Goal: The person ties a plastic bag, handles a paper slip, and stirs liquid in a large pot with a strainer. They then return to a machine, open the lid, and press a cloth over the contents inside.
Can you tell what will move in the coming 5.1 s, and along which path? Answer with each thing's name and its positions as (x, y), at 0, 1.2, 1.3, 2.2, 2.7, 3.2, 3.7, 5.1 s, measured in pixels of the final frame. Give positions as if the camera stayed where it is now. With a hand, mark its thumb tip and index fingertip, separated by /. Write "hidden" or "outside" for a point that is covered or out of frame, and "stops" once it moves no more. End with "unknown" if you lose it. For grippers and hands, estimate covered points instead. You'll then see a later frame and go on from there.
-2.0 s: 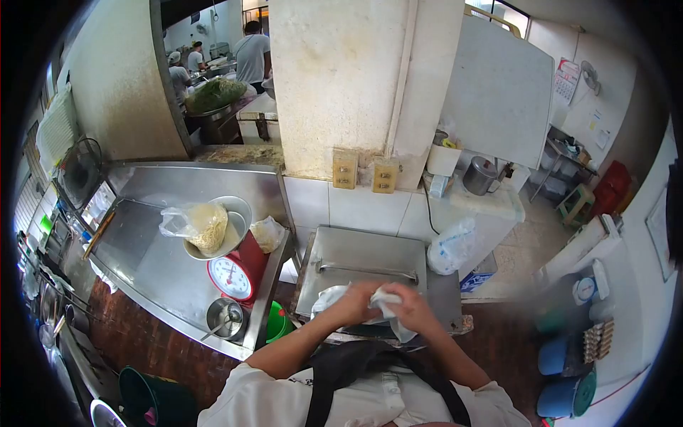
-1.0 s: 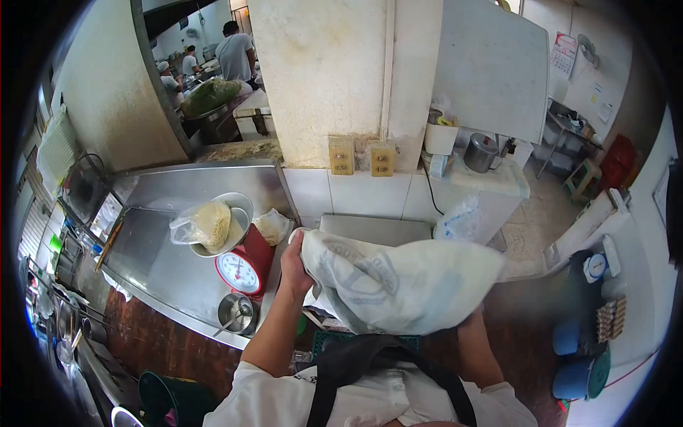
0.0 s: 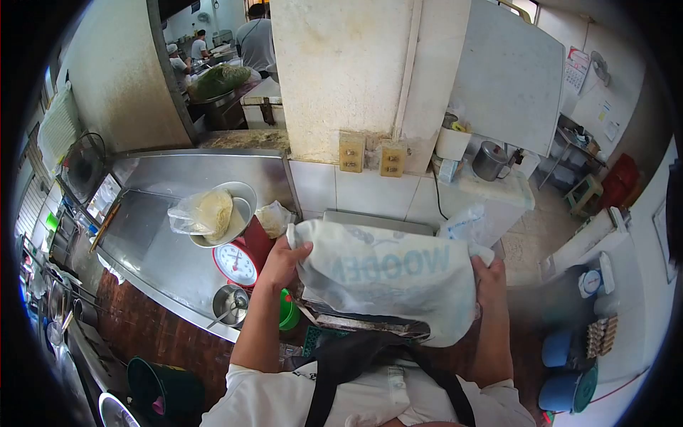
white cloth with faded blue logo: (390, 275) (393, 263) (394, 240) (389, 223) (390, 278) (377, 270) (390, 278) (391, 275)
left hand: (304, 234)/(310, 226) (363, 245)/(346, 218) (398, 270)/(386, 232) (334, 263)/(340, 252) (350, 268)/(353, 260) (346, 275)/(349, 255) (350, 279)/(350, 266) (384, 263)/(384, 261)
right hand: (477, 255)/(476, 244) (432, 251)/(430, 241) (399, 275)/(404, 247) (448, 275)/(449, 267) (442, 271)/(440, 262) (422, 280)/(433, 252) (431, 277)/(434, 269) (413, 279)/(425, 263)

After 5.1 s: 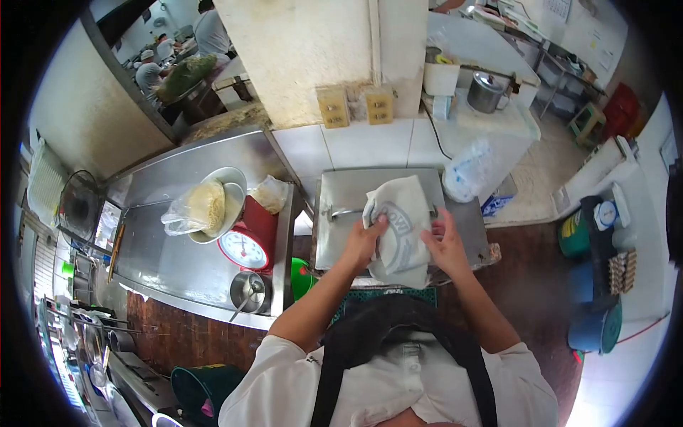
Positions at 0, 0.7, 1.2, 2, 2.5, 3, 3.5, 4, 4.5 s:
white cloth with faded blue logo: (399, 230) (395, 219) (539, 166) (466, 221) stops
left hand: (388, 219)/(388, 216) (389, 226)/(392, 220) (411, 240)/(403, 205) (435, 261)/(417, 241) (441, 272)/(431, 253) (422, 285)/(421, 268) (328, 323)/(327, 307) (291, 365)/(286, 355) (231, 399)/(228, 393)
right hand: (422, 232)/(433, 211) (426, 234)/(425, 219) (553, 177)/(560, 171) (461, 231)/(467, 215) (471, 242)/(468, 235) (454, 270)/(449, 265) (358, 305)/(355, 299) (299, 327)/(295, 323) (241, 376)/(241, 372)

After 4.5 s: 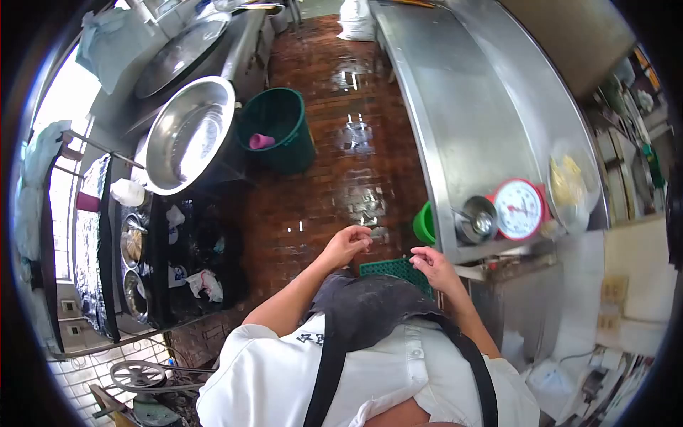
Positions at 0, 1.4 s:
left hand: (366, 239)/(369, 230) (409, 274)/(414, 271)
right hand: (415, 257)/(413, 250) (436, 332)/(447, 324)

